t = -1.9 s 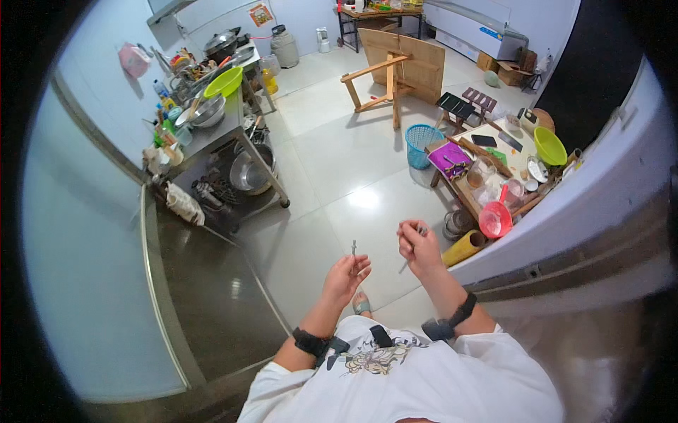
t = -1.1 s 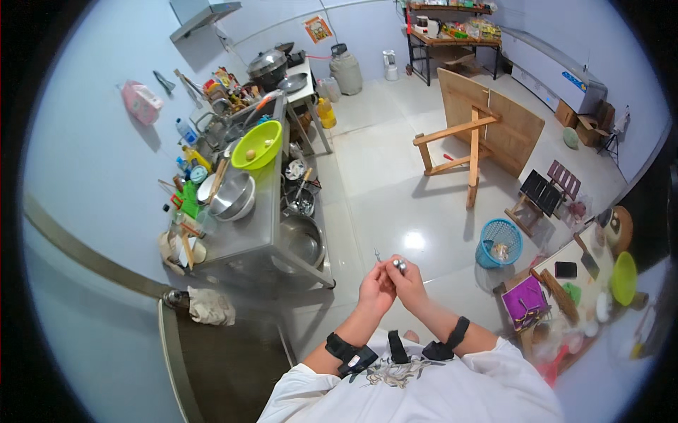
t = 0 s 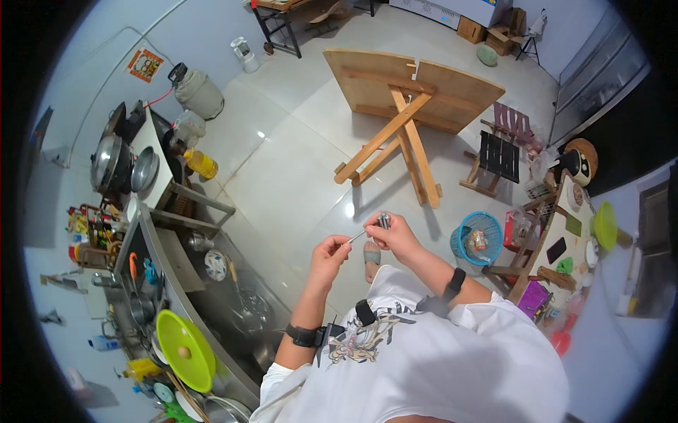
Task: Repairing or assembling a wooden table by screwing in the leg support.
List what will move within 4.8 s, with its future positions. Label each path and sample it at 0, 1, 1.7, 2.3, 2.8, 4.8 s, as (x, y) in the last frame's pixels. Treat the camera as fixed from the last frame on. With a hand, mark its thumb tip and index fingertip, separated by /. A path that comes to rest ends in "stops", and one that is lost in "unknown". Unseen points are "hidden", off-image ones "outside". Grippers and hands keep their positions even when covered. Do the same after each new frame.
long silver bolt: (356, 237) (289, 101) (311, 86) (360, 104) hidden (411, 125)
bunch of silver bolts: (385, 221) (318, 103) (318, 89) (372, 113) (403, 120) (411, 120)
left hand: (349, 245)/(352, 244) (285, 93)/(292, 94) (307, 86)/(314, 90) (354, 102)/(356, 104) (379, 120)/(381, 121) (407, 123)/(412, 126)
right hand: (369, 229)/(368, 229) (305, 105)/(305, 105) (310, 89)/(315, 88) (366, 107)/(369, 110) (401, 117)/(404, 120) (407, 120)/(413, 121)

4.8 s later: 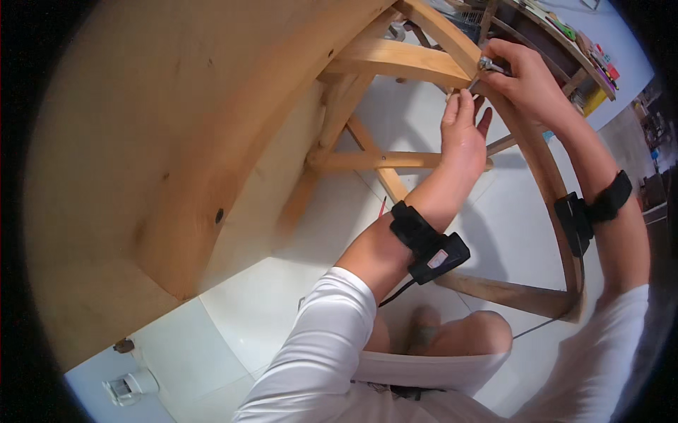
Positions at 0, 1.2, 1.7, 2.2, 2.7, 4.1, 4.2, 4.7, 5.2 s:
long silver bolt: (471, 86) (470, 84) (470, 85) (459, 84) hidden (351, 223) (353, 221) (355, 212) (356, 215)
bunch of silver bolts: (490, 66) (499, 63) (497, 68) (474, 63) hidden (380, 245) (381, 244) (392, 234) (392, 234)
left hand: (463, 91)/(469, 85) (452, 94)/(462, 86) (461, 93)/(463, 81) (451, 92)/(455, 90) (334, 145)/(337, 133) (340, 227)/(341, 226) (338, 225)/(341, 226) (342, 214)/(349, 212) (352, 214)/(361, 214)
right hand: (486, 76)/(488, 63) (490, 72)/(488, 57) (490, 74)/(491, 62) (476, 74)/(475, 58) (345, 168)/(344, 165) (382, 246)/(383, 241) (384, 245)/(385, 241) (372, 216)/(367, 215) (360, 217)/(359, 211)

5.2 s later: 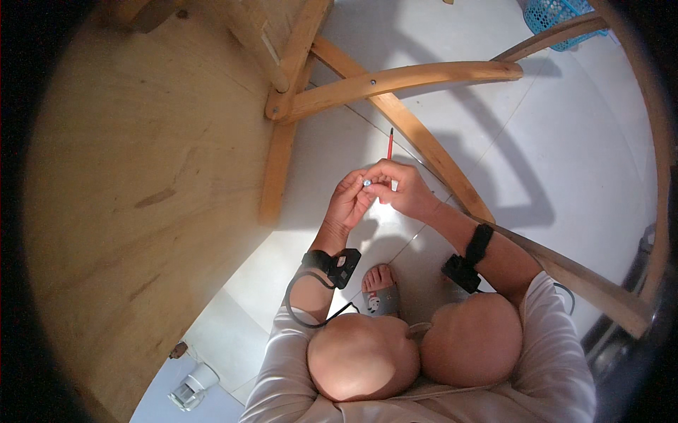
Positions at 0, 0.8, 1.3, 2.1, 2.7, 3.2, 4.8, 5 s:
long silver bolt: (367, 183) (371, 167) (382, 155) (382, 149) (379, 151) (382, 150) (373, 158) (370, 158)
small metal nut: hidden (354, 169) (364, 158) (367, 149) hidden hidden hidden hidden
left hand: (363, 178)/(375, 175) (361, 175)/(356, 165) (372, 164)/(368, 158) (374, 154)/(369, 148) (371, 153)/(366, 145) (370, 154)/(366, 147) (361, 155)/(357, 152) (359, 157)/(355, 153)
right hand: (371, 190)/(368, 182) (390, 175)/(387, 166) (400, 148)/(392, 157) (408, 136)/(394, 144) (393, 155)/(392, 157) (393, 149)/(386, 153) (382, 171)/(380, 174) (383, 158)/(381, 159)

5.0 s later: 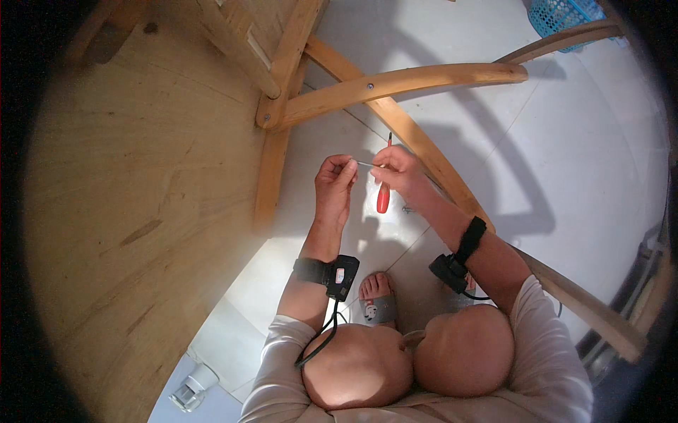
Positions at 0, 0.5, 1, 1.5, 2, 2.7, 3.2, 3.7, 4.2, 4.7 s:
long silver bolt: (366, 165) (366, 167) (366, 168) (358, 169) (364, 175) (368, 196) stops
small metal nut: hidden hidden hidden hidden hidden (354, 161) (365, 112) hidden hidden hidden
left hand: (354, 164)/(350, 160) (353, 165)/(349, 161) (355, 166)/(352, 163) (352, 167)/(349, 165) (332, 166)/(332, 165) (345, 166)/(348, 163) (356, 124)/(362, 122) (353, 154)/(356, 150) stops
right hand: (378, 166)/(377, 166) (376, 174)/(378, 173) (380, 174)/(379, 174) (373, 171)/(377, 176) (371, 176)/(373, 174) (363, 165)/(358, 158) (372, 113)/(370, 108) (375, 92)/(374, 87) (377, 88)/(376, 85) (379, 85)/(380, 82)

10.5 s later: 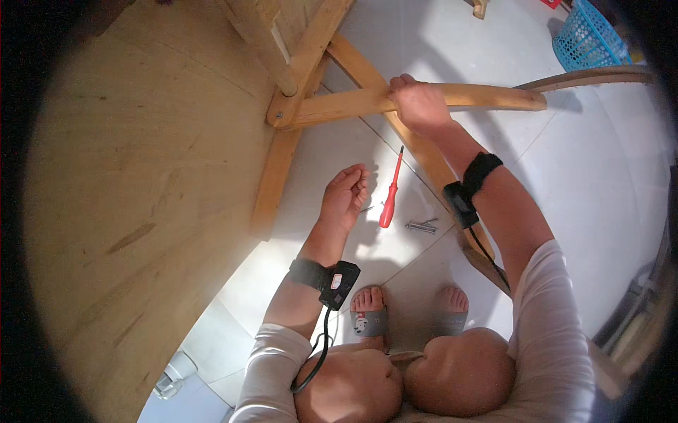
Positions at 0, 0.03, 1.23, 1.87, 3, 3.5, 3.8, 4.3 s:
right hand: (397, 97)/(397, 94) (397, 97)/(398, 94) (399, 100)/(397, 90) (402, 103)/(401, 100) (400, 98)/(394, 95) (400, 107)/(392, 98) (403, 112)/(389, 99) (405, 149)/(396, 137)

